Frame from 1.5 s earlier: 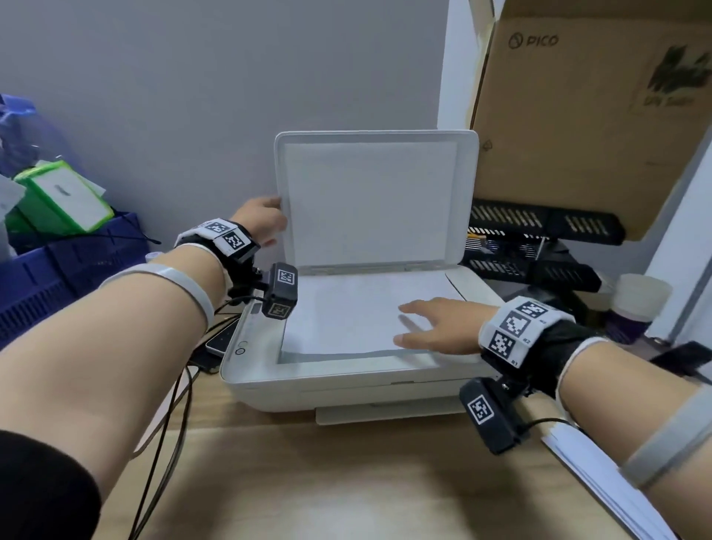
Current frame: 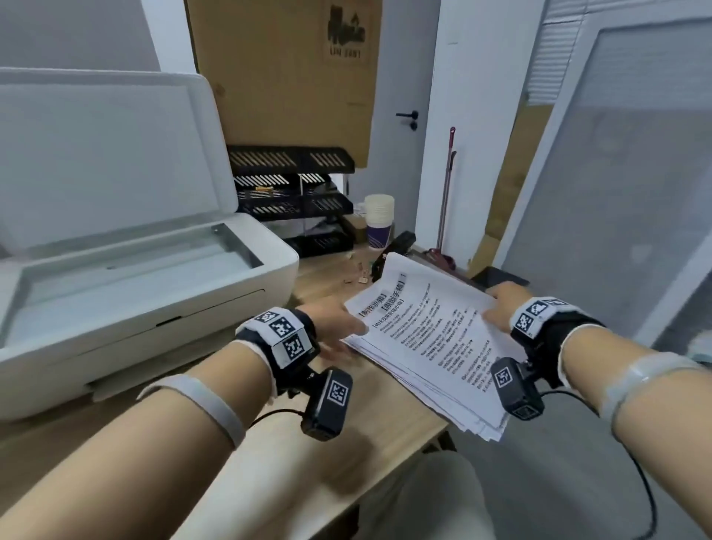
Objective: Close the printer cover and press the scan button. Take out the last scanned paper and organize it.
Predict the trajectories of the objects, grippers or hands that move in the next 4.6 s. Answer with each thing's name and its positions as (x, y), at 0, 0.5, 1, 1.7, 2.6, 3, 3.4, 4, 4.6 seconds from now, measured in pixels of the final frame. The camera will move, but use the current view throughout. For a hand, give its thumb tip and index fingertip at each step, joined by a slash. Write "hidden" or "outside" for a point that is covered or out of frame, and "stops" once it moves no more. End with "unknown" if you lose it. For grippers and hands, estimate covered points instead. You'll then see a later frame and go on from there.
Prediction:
white printer scanner lid: (109, 161) (109, 161) (112, 154) (89, 183) (135, 269) stops
single printed paper sheet: (436, 332) (353, 297) (353, 297) (353, 297) (353, 297) hidden hidden hidden hidden
stack of printed papers: (434, 362) (434, 362) (434, 362) (434, 362) (434, 362) (440, 346) (414, 352) (374, 248) (282, 288)
left hand: (366, 328)/(357, 328) (267, 228)/(269, 235) outside outside (203, 230)/(221, 224) (375, 339)/(363, 339) (375, 331)/(322, 319) (340, 270)/(336, 250) (217, 280)/(221, 275)
right hand: (486, 314)/(485, 311) (326, 226)/(327, 211) (164, 168)/(160, 137) (78, 126)/(89, 131) (260, 250)/(259, 236) (442, 318)/(473, 291) (443, 343)/(470, 332) (418, 263)/(431, 245) (313, 278)/(309, 262)

